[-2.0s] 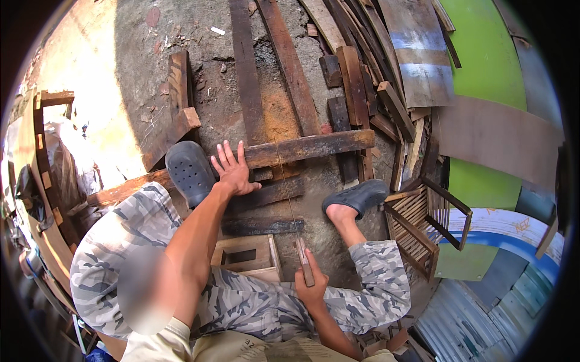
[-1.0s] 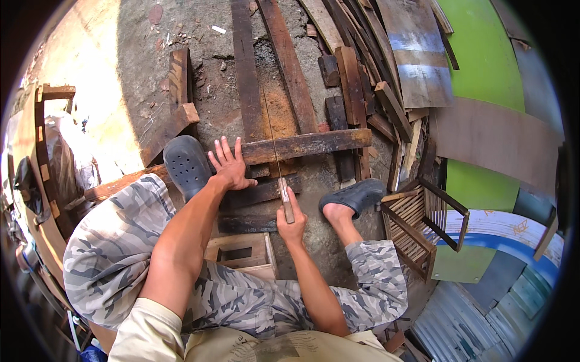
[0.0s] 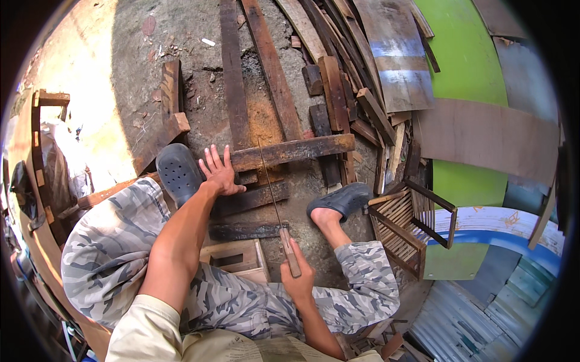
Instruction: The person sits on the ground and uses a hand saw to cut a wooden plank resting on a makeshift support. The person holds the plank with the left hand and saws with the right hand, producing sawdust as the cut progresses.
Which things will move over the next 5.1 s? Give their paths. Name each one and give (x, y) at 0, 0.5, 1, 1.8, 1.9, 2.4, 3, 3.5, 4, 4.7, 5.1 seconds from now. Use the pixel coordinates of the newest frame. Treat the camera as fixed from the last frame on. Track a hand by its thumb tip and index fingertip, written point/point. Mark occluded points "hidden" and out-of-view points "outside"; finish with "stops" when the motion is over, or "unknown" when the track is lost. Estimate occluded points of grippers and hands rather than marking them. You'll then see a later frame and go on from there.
hand saw with wooden handle: (280, 223) (264, 158) (266, 153) (264, 157) (264, 165) (263, 147) (267, 159) (280, 227) (272, 204) (277, 218) (266, 159)
right hand: (286, 258)/(293, 233) (267, 195)/(275, 172) (268, 194)/(276, 172) (269, 197)/(276, 174) (270, 211)/(277, 186) (265, 185)/(273, 163) (268, 199)/(275, 176) (285, 262)/(290, 239) (276, 241)/(283, 216) (282, 254)/(288, 231) (269, 196)/(276, 175)

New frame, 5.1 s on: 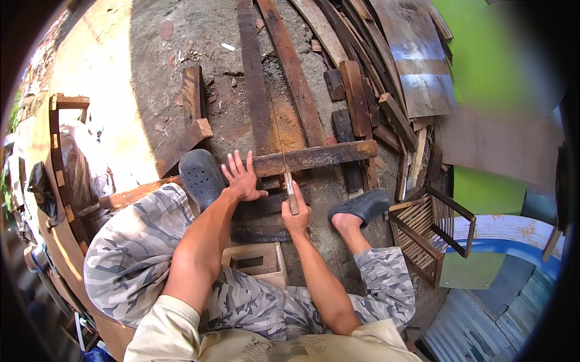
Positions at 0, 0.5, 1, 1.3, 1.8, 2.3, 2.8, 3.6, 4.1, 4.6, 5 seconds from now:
hand saw with wooden handle: (285, 166) (297, 232) (290, 198) (291, 214) (298, 229) (287, 179) (294, 216) (291, 184) (300, 236) (286, 184) (287, 197)
right hand: (288, 202)/(295, 181) (300, 265)/(305, 244) (294, 240)/(301, 216) (296, 248)/(301, 227) (301, 264)/(309, 242) (288, 212)/(296, 191) (300, 252)/(306, 229) (295, 227)/(301, 206) (304, 274)/(310, 253) (291, 225)/(298, 202) (293, 235)/(299, 214)

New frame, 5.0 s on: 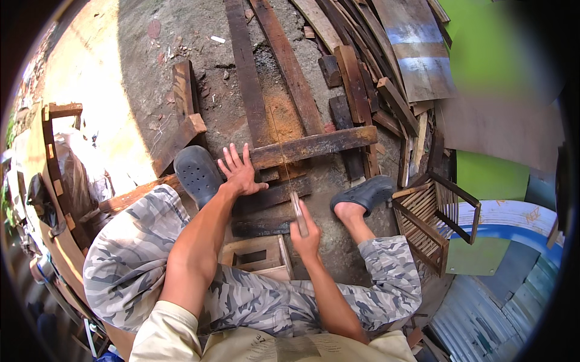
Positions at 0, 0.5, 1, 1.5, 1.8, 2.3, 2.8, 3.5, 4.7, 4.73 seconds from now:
hand saw with wooden handle: (291, 186) (305, 226) (287, 152) (290, 160) (296, 197) (286, 147) (293, 180) (291, 176) (304, 230) (302, 228)
right hand: (299, 226)/(304, 204) (312, 263)/(317, 239) (291, 195)/(297, 171) (295, 202)/(301, 178) (301, 235)/(308, 210) (291, 183)/(299, 159) (300, 223)/(305, 200) (299, 217)/(304, 194) (306, 266)/(313, 242) (306, 265)/(313, 242)

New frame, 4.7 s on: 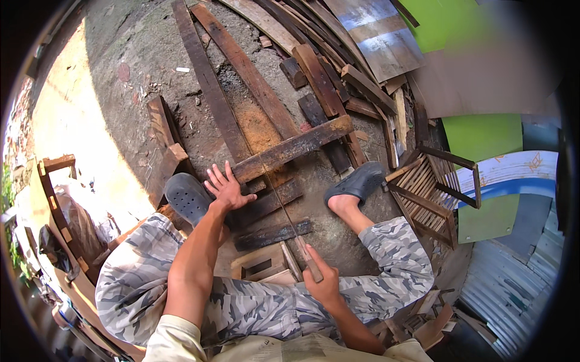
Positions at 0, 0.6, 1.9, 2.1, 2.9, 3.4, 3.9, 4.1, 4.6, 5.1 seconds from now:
hand saw with wooden handle: (294, 228) (290, 216) (268, 173) (301, 228) (299, 231) (285, 209) (264, 155) (277, 193) (266, 160) (290, 212)
right hand: (305, 264)/(306, 239) (302, 253)/(303, 228) (283, 212)/(285, 187) (312, 264)/(313, 241) (312, 269)/(313, 244) (297, 244)/(299, 218) (276, 189)/(277, 165) (292, 233)/(294, 207) (277, 193)/(279, 169) (303, 244)/(304, 222)

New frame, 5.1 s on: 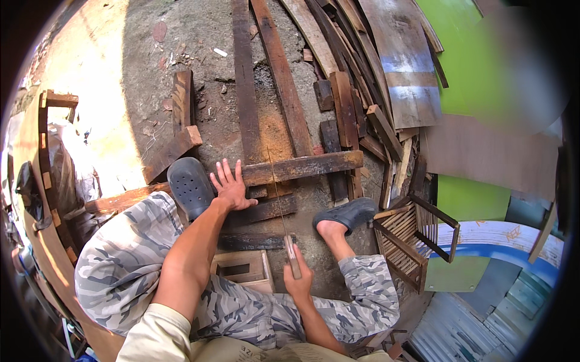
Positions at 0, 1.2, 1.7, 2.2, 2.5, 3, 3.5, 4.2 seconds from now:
hand saw with wooden handle: (285, 226) (282, 211) (277, 180) (289, 246) (274, 168) (273, 168) (287, 222) (288, 234)
right hand: (289, 260)/(295, 239) (286, 249)/(293, 227) (280, 215)/(287, 195) (294, 284)/(300, 262) (275, 203)/(283, 181) (274, 200)/(284, 176) (290, 261)/(300, 237) (292, 272)/(300, 245)

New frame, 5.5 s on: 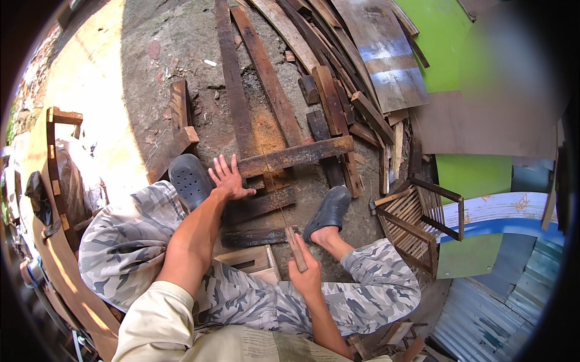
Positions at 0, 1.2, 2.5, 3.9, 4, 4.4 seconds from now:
hand saw with wooden handle: (285, 221) (336, 251) (302, 225) (312, 217) (311, 216) (301, 217)
long dark wooden plank: (246, 167) (250, 164) (234, 169) (242, 163) stops
left hand: (256, 194)/(231, 155) (274, 202)/(274, 168) (249, 189)/(235, 189) (231, 184)/(225, 160) (229, 185)/(225, 160) (225, 185)/(226, 161)
right hand: (293, 257)/(298, 230) (334, 296)/(347, 274) (295, 264)/(308, 239) (312, 258)/(324, 239) (312, 258)/(325, 238) (305, 258)/(316, 238)

